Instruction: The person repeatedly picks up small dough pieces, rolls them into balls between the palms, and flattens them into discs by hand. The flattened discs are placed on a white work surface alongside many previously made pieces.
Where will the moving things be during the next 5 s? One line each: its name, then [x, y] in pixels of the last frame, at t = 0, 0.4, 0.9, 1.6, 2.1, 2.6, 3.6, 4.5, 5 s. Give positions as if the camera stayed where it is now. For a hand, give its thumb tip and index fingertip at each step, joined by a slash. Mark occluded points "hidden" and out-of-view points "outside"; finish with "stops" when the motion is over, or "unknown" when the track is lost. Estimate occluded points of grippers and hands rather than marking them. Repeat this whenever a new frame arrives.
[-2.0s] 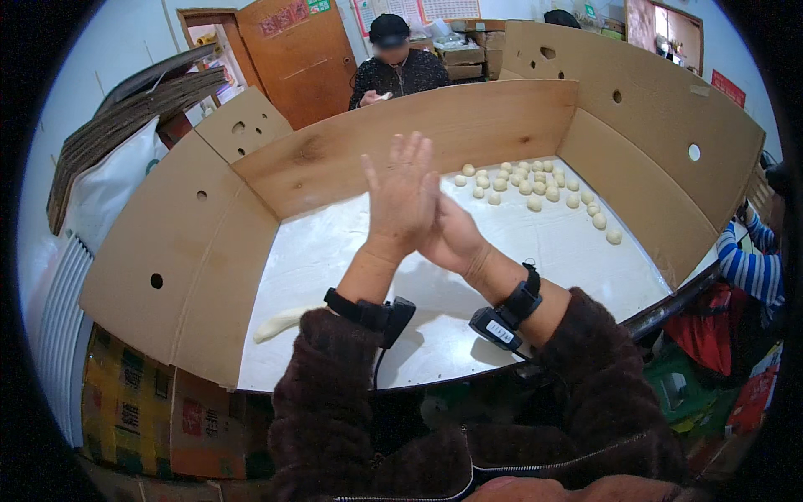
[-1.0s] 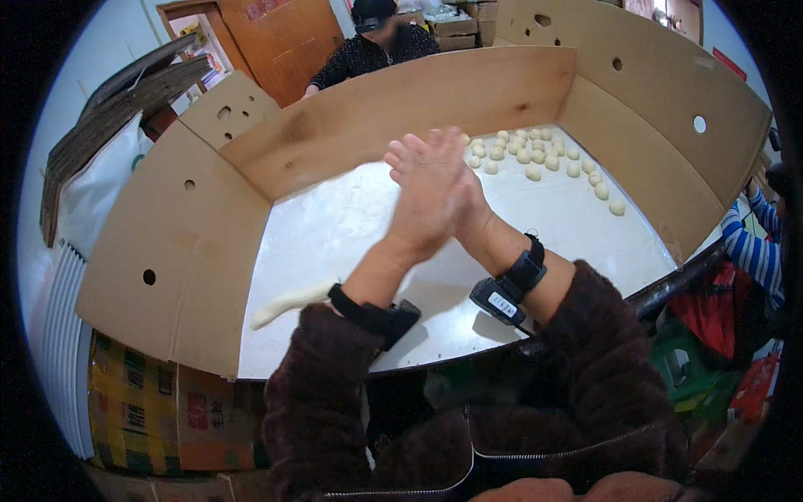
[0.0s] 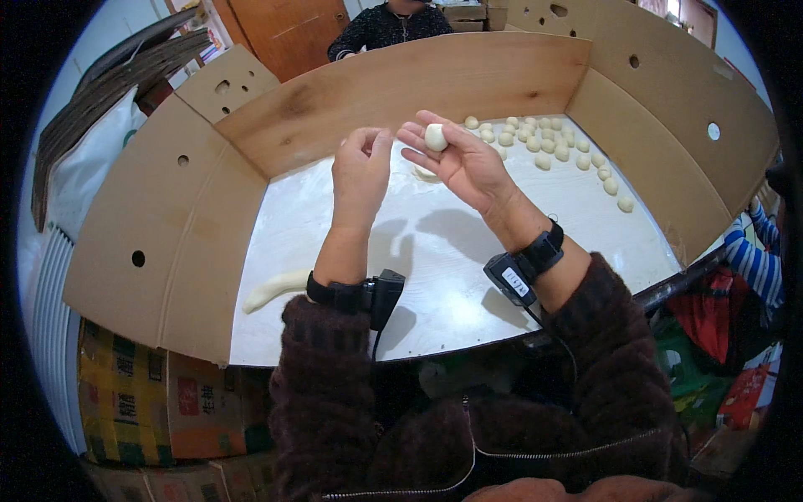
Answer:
small white dough piece: [435, 137] [421, 146] [415, 148] [418, 156] [423, 161] [420, 171] [422, 176] [428, 177] [429, 177]
left hand: [390, 133]/[389, 133] [409, 148]/[423, 146] [403, 153]/[408, 140] [401, 149]/[418, 150] [411, 162]/[423, 162] [419, 171]/[420, 171] [427, 176]/[413, 152] [422, 174]/[421, 174] [429, 181]/[425, 181]
right hand: [448, 120]/[421, 115] [429, 139]/[405, 118] [425, 153]/[415, 128] [421, 157]/[414, 149] [430, 143]/[422, 160] [423, 163]/[422, 164] [427, 164]/[426, 170] stops

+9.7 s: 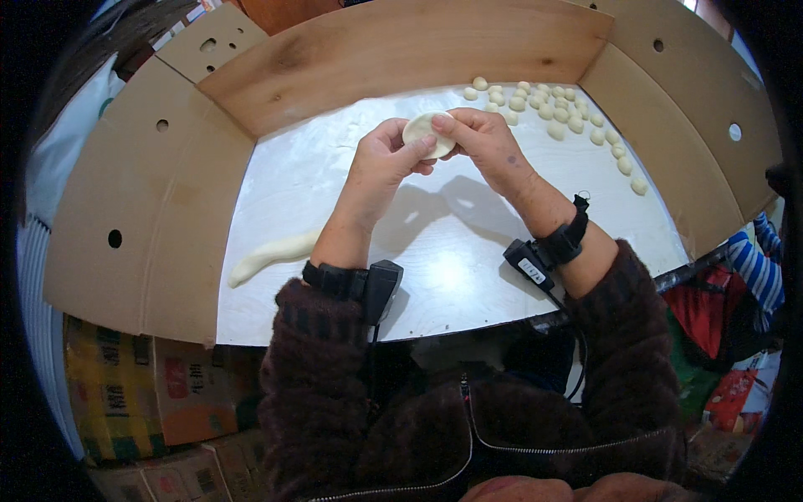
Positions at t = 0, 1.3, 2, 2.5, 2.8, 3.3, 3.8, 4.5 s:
left hand: [429, 134]/[428, 132] [437, 139]/[438, 145] [425, 126]/[433, 137] [429, 134]/[432, 137] [424, 131]/[428, 137] stops

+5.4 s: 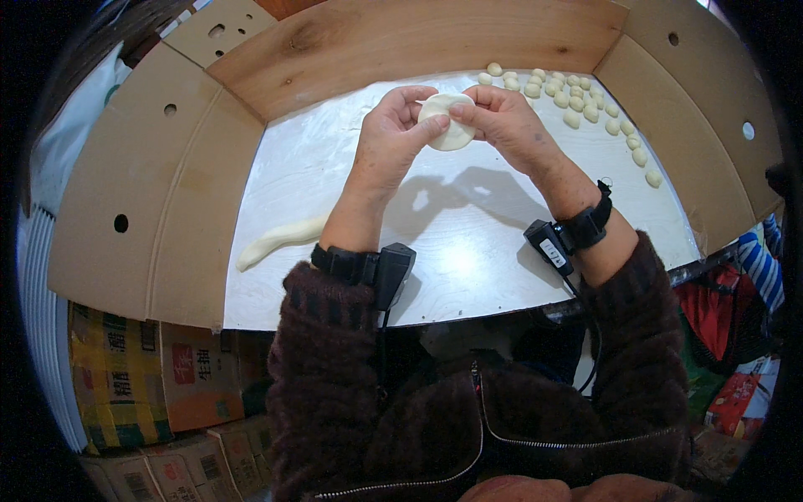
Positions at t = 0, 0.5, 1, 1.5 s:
small white dough piece: [447, 122] [445, 116] [450, 97] [439, 120]
left hand: [447, 119]/[437, 96] [424, 107]/[433, 94] [434, 117]/[439, 105] [430, 107]/[432, 109]
right hand: [454, 105]/[446, 108] [463, 100]/[445, 81] [462, 92]/[446, 98] [451, 108]/[441, 119]

